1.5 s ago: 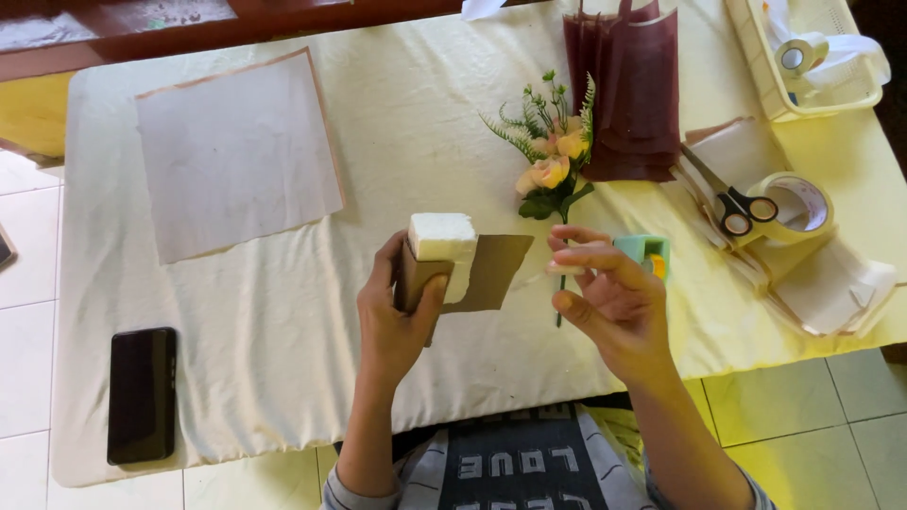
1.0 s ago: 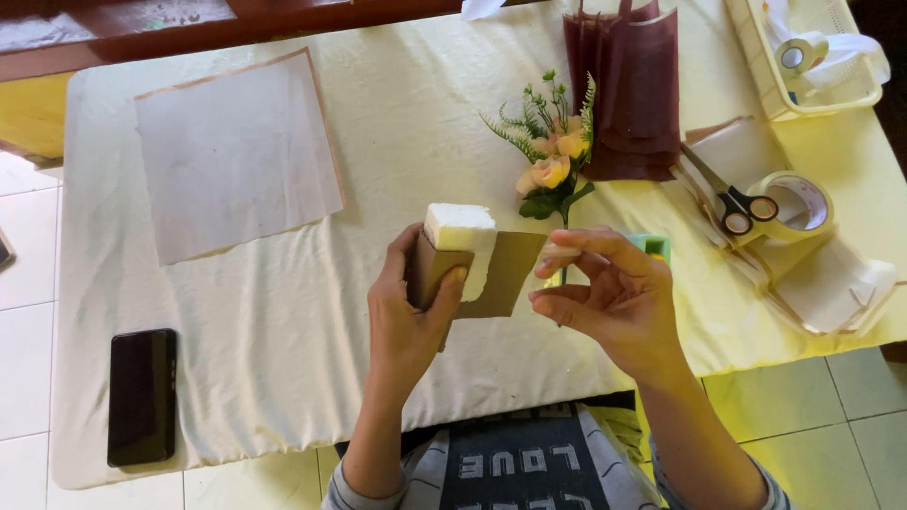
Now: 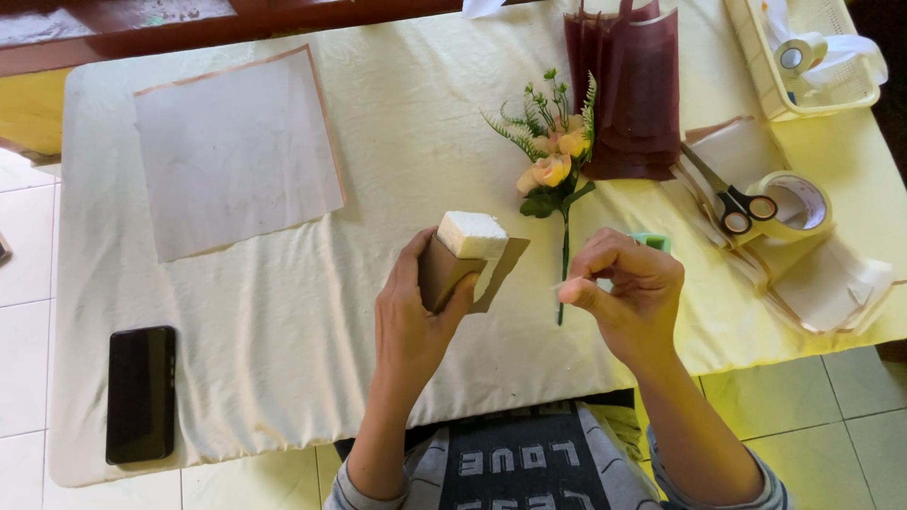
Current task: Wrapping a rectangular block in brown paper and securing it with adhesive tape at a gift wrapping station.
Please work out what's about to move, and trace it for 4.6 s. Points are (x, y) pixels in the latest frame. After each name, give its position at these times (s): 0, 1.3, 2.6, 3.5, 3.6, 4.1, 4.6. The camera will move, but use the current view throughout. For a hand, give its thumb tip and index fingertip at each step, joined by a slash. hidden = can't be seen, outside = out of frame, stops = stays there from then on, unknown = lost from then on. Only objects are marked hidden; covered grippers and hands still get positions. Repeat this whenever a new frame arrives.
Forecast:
white foam block: (473, 239) (511, 246) (519, 250) (498, 242) (504, 243) (517, 248) (514, 238)
brown cardboard wrapper: (448, 276) (483, 283) (489, 288) (471, 284) (477, 286) (488, 286) (490, 277)
small strip of clear tape: (561, 288) (517, 304) (512, 293) (511, 301) (512, 300) (522, 289) (523, 266)
left hand: (478, 279)/(432, 229) (515, 286)/(469, 237) (526, 287)/(476, 247) (502, 277)/(453, 244) (505, 284)/(461, 245) (518, 283)/(475, 246) (513, 270)/(474, 237)
right hand: (557, 281)/(571, 286) (507, 300)/(525, 301) (504, 295)/(536, 291) (518, 301)/(527, 305) (521, 297)/(525, 301) (526, 285)/(534, 303) (523, 258)/(534, 278)

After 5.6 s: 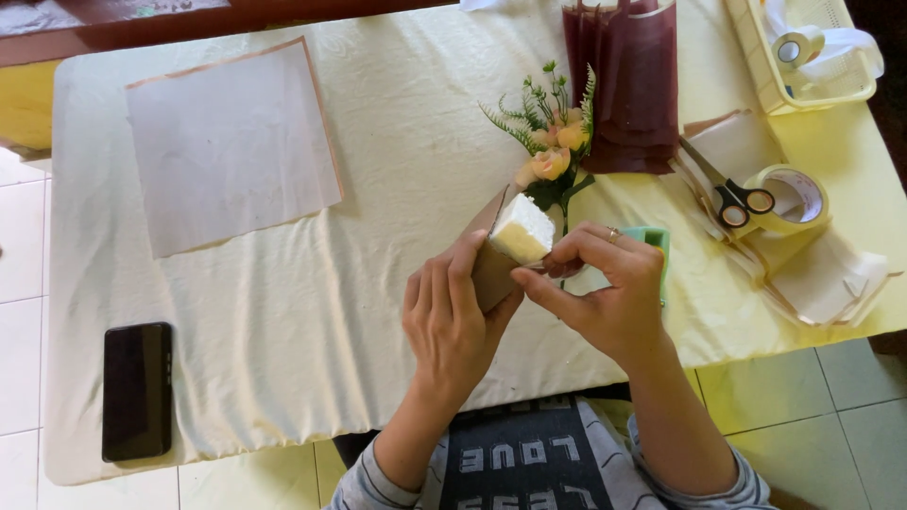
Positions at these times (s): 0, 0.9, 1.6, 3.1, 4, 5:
white foam block: (520, 232) (495, 235) (491, 236) (480, 200) (485, 193) (473, 204)
brown cardboard wrapper: (492, 271) (467, 281) (455, 280) (456, 236) (452, 223) (417, 204)
small strip of clear tape: (527, 268) (510, 274) (506, 272) (478, 248) (485, 225) (469, 240)
left hand: (521, 264)/(479, 231) (507, 274)/(448, 247) (496, 285)/(438, 240) (492, 236)/(442, 206) (498, 232)/(450, 202) (480, 240)/(440, 229)
right hand: (514, 270)/(547, 273) (512, 289)/(526, 261) (521, 269)/(532, 240) (488, 243)/(485, 236) (483, 225)/(503, 221) (466, 244)/(509, 207)

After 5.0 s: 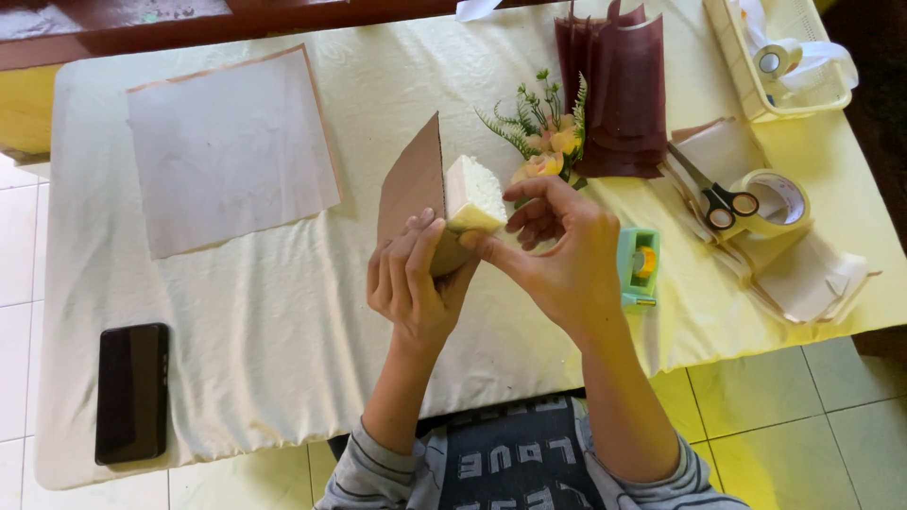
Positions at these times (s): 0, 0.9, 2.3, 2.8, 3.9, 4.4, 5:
white foam block: (473, 198) (449, 201) (461, 222) (490, 223) (532, 210) (521, 204) (514, 219)
brown cardboard wrapper: (419, 198) (424, 256) (435, 274) (445, 256) (468, 192) (467, 193) (475, 263)
left hand: (480, 233)/(442, 222) (466, 242)/(394, 217) (469, 272)/(407, 231) (472, 252)/(438, 229) (530, 243)/(500, 214) (517, 238)/(486, 207) (518, 265)/(472, 219)
right hand: (466, 237)/(508, 201) (484, 251)/(499, 198) (490, 231)/(516, 194) (559, 203)/(582, 152) (532, 245)/(584, 137) (494, 239)/(572, 134) (504, 255)/(603, 116)

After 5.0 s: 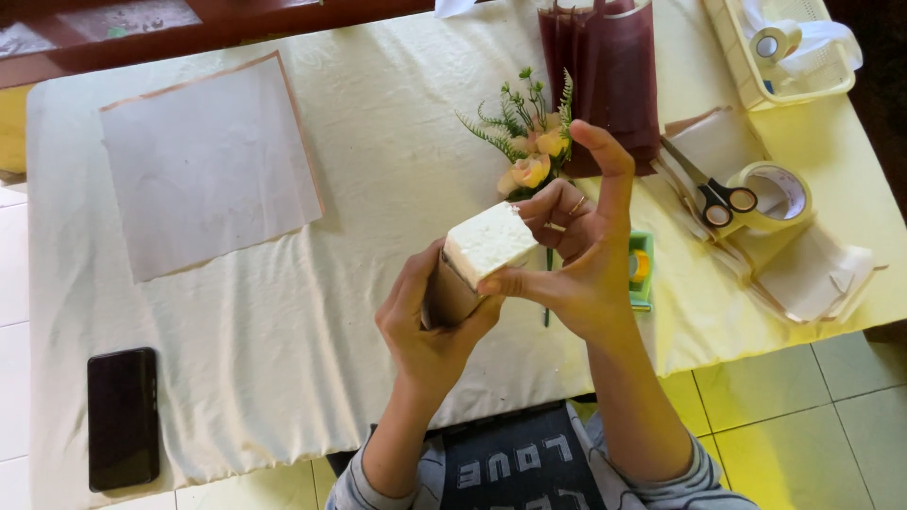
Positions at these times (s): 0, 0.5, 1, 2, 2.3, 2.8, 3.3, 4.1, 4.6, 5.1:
white foam block: (488, 245) (468, 235) (461, 237) (436, 241) (416, 260) (434, 259) (442, 251) (446, 254) (452, 253) (471, 276)
brown cardboard wrapper: (448, 293) (446, 285) (463, 297) (485, 252) (493, 258) (493, 282) (483, 257) (487, 258) (485, 269) (504, 274)
left hand: (496, 290)/(445, 244) (470, 279)/(436, 233) (464, 279)/(441, 234) (439, 276)/(411, 236) (416, 289)/(401, 243) (456, 287)/(407, 247) (467, 278)/(409, 249) (462, 287)/(428, 270) (504, 294)/(435, 289) (506, 298)/(432, 264)
right hand: (477, 285)/(575, 136) (483, 268)/(546, 134) (480, 264)/(532, 164) (508, 242)/(573, 153) (494, 276)/(500, 216) (504, 288)/(490, 242) (491, 281)/(503, 224) (508, 274)/(509, 206) (460, 301)/(488, 218) (476, 297)/(494, 225)

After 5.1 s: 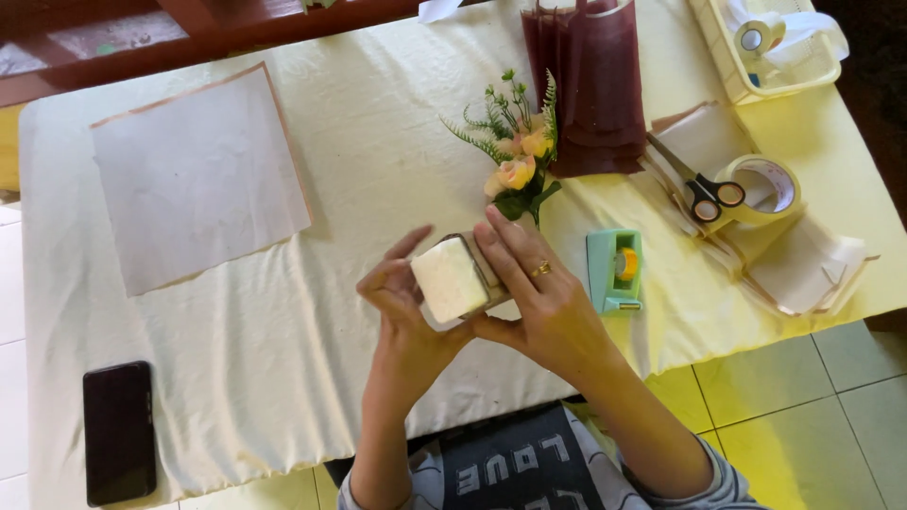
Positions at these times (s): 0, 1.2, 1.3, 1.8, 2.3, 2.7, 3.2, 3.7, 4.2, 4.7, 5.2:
white foam block: (451, 279) (470, 275) (469, 275) (469, 325) (491, 361) (514, 362) (504, 323) (471, 287) (466, 290) (453, 291) (422, 299)
brown cardboard wrapper: (483, 276) (521, 291) (525, 288) (533, 268) (508, 323) (535, 326) (570, 313) (483, 338) (483, 347) (461, 344) (431, 360)
large roll of clear tape: (758, 191) (758, 191) (758, 191) (758, 191) (758, 191) (758, 191) (758, 191) (758, 191) (761, 191) (591, 205) (441, 272)
left hand: (488, 300)/(410, 269) (491, 294)/(484, 306) (479, 313)/(494, 316) (517, 361)/(485, 275) (471, 397)/(446, 328) (491, 401)/(467, 328) (490, 365)/(457, 311) (483, 324)/(418, 302) (457, 330)/(446, 331) (432, 353)/(450, 330) (450, 332)/(450, 340)
right hand: (457, 299)/(469, 227) (511, 310)/(516, 259) (492, 313)/(513, 268) (488, 328)/(498, 301) (497, 393)/(476, 330) (504, 391)/(490, 330) (499, 364)/(493, 305) (474, 334)/(488, 312) (748, 223)/(753, 208) (629, 251)/(596, 240) (473, 311)/(466, 299)

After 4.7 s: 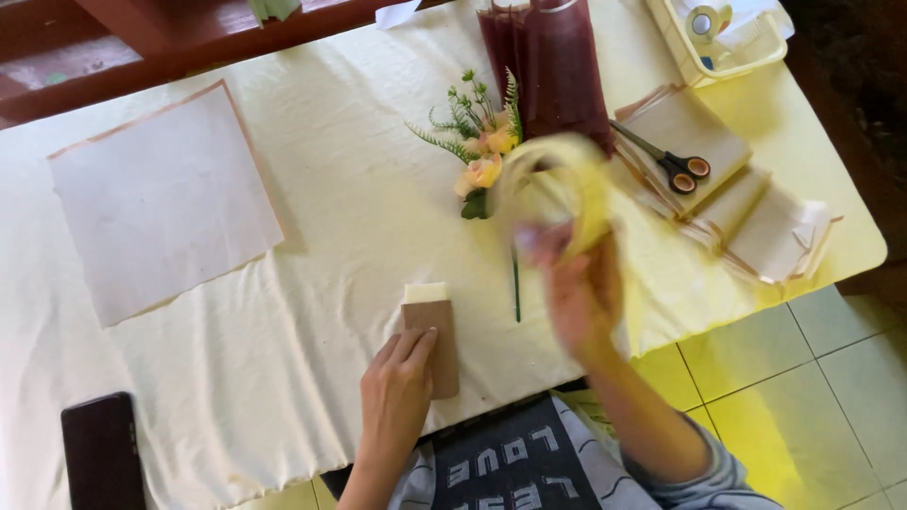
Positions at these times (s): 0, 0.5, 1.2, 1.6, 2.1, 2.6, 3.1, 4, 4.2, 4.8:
white foam block: (425, 295) (383, 311) (325, 276) stops
brown cardboard wrapper: (432, 347) (415, 359) (320, 322) stops
large roll of clear tape: (553, 198) (405, 279) (452, 273) (480, 275) (464, 292) (482, 311) (490, 305) (482, 312) stops
left hand: (416, 357)/(431, 333) (431, 335)/(432, 343) (348, 320)/(353, 306) (434, 353)/(455, 308) (452, 290)/(460, 262) (461, 333)/(463, 266) (464, 344)/(462, 314) (466, 340)/(489, 313) (465, 341)/(494, 310) (451, 336)/(488, 315)
right hand: (595, 240)/(563, 232) (448, 312)/(440, 301) (483, 331)/(464, 269) (524, 304)/(494, 241) (517, 277)/(532, 218) (557, 282)/(505, 265) (562, 287)/(510, 264) (552, 319)/(510, 293) (557, 317)/(514, 289) (549, 315)/(510, 290)

